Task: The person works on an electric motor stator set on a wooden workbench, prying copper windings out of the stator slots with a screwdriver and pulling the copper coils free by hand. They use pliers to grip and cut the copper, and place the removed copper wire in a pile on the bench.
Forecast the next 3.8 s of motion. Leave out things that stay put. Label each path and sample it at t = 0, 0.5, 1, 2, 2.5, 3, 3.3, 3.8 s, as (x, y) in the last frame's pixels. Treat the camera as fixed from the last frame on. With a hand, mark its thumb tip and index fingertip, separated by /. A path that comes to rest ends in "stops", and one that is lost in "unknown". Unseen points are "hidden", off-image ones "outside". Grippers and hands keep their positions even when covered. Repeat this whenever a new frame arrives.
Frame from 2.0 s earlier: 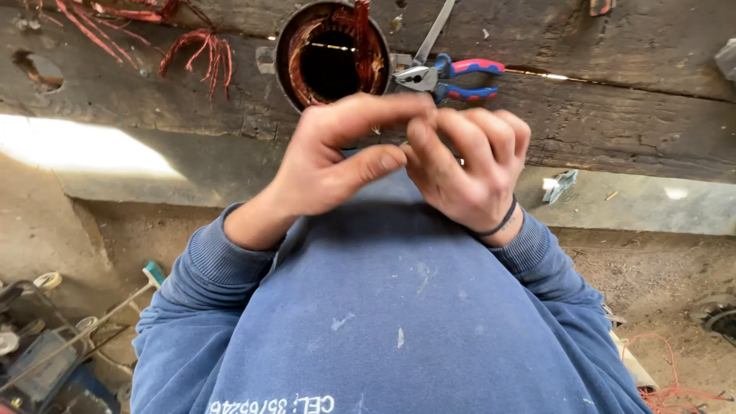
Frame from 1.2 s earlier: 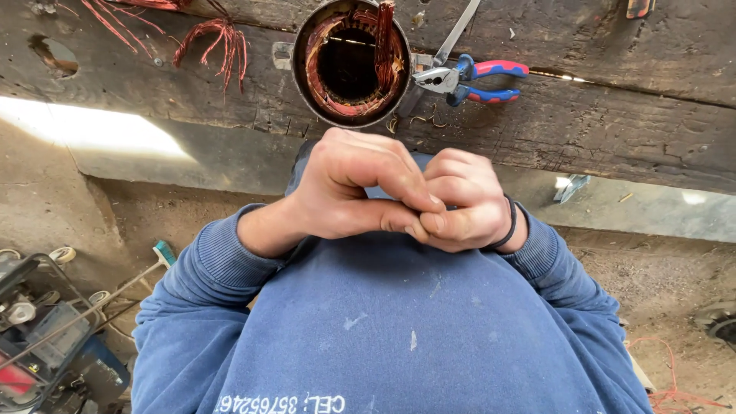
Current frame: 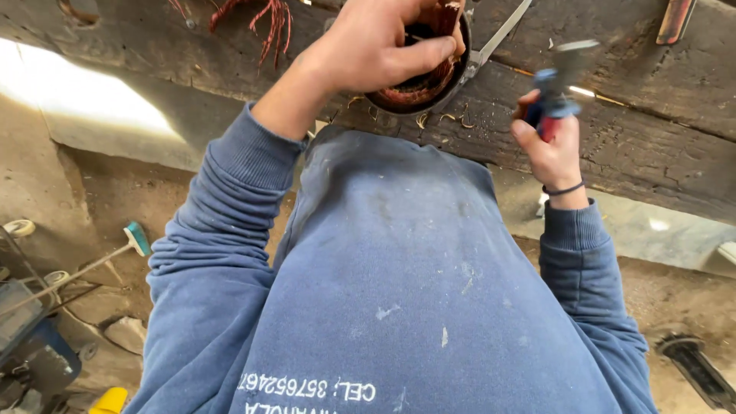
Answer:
electric motor stator: (416, 63) (414, 65) (393, 59) (404, 10) (410, 32) (407, 35) (409, 41) outside
red and blue pliers: (554, 94) (500, 98) (464, 84) (475, 107) (469, 107) (450, 92) (451, 88) (436, 94)
frayed copper coil bundle: (449, 20) (447, 26) (425, 34) (458, 69) (456, 69) (454, 49) (452, 31) (459, 38)
left hand: (447, 48)/(450, 26) (439, 49)/(454, 7) (423, 55)/(426, 35) outside outside (405, 52)/(445, 45) outside (463, 6)/outside
right hand: (510, 127)/(529, 108) (523, 141)/(531, 70) (505, 108)/(508, 52) (512, 150)/(501, 117) (488, 149)/(474, 104) (467, 138)/(487, 86) (471, 137)/(491, 102) (455, 158)/(451, 130)

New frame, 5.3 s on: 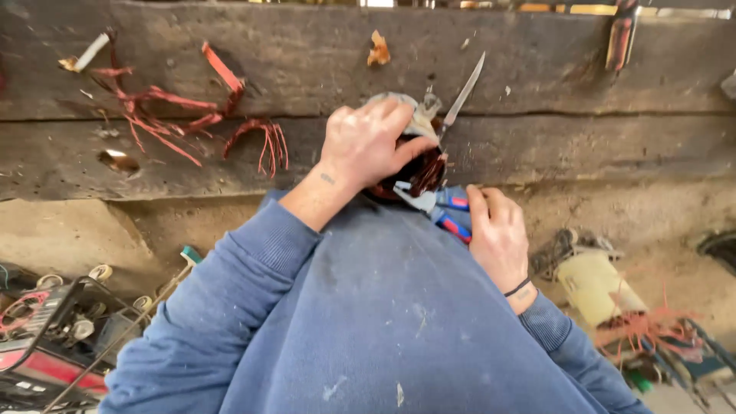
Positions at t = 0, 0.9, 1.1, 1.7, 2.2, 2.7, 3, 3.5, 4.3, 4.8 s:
electric motor stator: (403, 149) (400, 165) (398, 164) (402, 185) (401, 184) (401, 179) (397, 184) (412, 192) (364, 230) (364, 230)
red and blue pliers: (442, 207) (430, 230) (430, 227) (432, 248) (434, 254) (440, 235) (435, 238) (447, 255) (430, 239) (530, 166)
frayed copper coil bundle: (429, 174) (431, 196) (428, 193) (442, 192) (443, 191) (443, 182) (440, 187) (452, 195) (398, 175) (190, 117)
left hand: (433, 146)/(404, 124) (430, 159)/(404, 132) (430, 160)/(408, 127) (437, 165)/(403, 147) (430, 159)/(396, 146) (435, 165)/(415, 137) (430, 171)/(413, 146) (437, 170)/(422, 146) (389, 213)/(395, 176) (219, 126)/(191, 116)
right hand: (449, 229)/(465, 193) (428, 235)/(427, 210) (428, 236)/(426, 208) (425, 254)/(457, 226) (444, 265)/(456, 242) (449, 247)/(442, 218) (429, 253)/(426, 224) (454, 256)/(469, 238) (440, 262)/(415, 244) (507, 192)/(505, 166)

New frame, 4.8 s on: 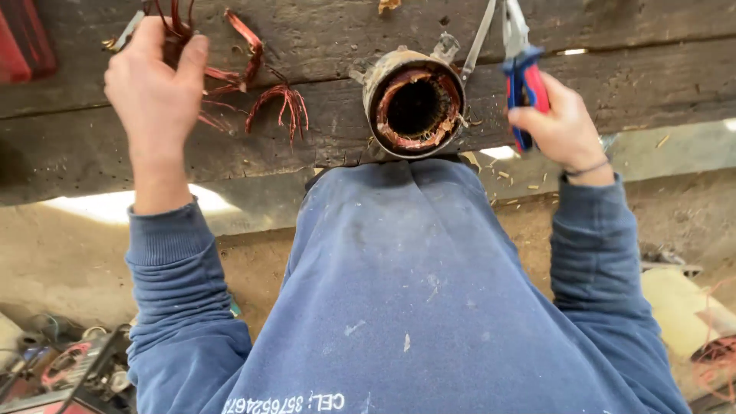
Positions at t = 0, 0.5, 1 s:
electric motor stator: (414, 103) (364, 128) (368, 103)
red and blue pliers: (522, 69) (437, 56) (437, 56)
frayed copper coil bundle: (176, 29) (228, 81) hidden
left hand: (201, 35)/(177, 27) (351, 178)/(402, 104) (393, 137)/(364, 93)

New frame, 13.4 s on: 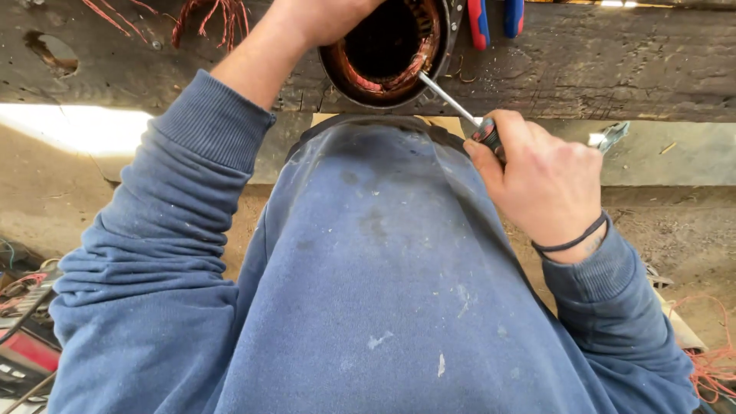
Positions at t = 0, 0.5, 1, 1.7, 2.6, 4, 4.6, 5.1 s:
electric motor stator: hidden (406, 52) (414, 52) (413, 58) (414, 35) (422, 25) (410, 50) (415, 47)
flathead screwdriver: (483, 129) (479, 137) (496, 128) (500, 116) outside stops
copper coil bundle: (405, 76) (428, 88) (446, 91) (458, 95) hidden (422, 93) (432, 130) (429, 143)
right hand: (469, 141)/(492, 125) (463, 135)/(484, 118) (476, 132)/(491, 117) (484, 117)/(505, 100) (416, 129)/(446, 90) (413, 118)/(445, 97) (443, 120)/(464, 108) (418, 190)/(444, 143)

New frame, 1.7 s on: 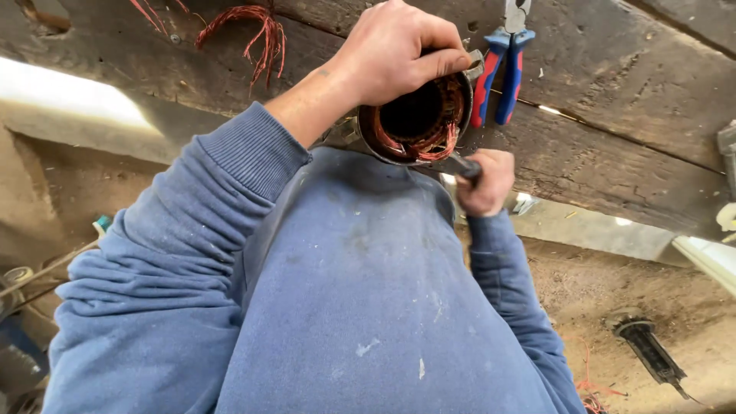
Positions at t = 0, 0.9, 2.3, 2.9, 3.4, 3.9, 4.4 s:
electric motor stator: (415, 109) (422, 92) (428, 84) (413, 101) (418, 99) (428, 105) (459, 98)
flathead screwdriver: (463, 167) (720, 74) stops
copper coil bundle: (437, 144) hidden (416, 140) (420, 174) (414, 183) (468, 152) (539, 113)
left hand: (467, 61)/(456, 57) (440, 54)/outside (440, 32)/(405, 9) (443, 50)/(418, 41) (449, 48)/(418, 37) (449, 45)/(433, 35) (487, 60)/(462, 33)
right hand: (456, 168)/(474, 157) (405, 169)/(437, 142) (407, 161)/(437, 149) (435, 170)/(453, 163) (400, 224)/(429, 188) outside/(501, 65) (620, 40)/(627, 5)

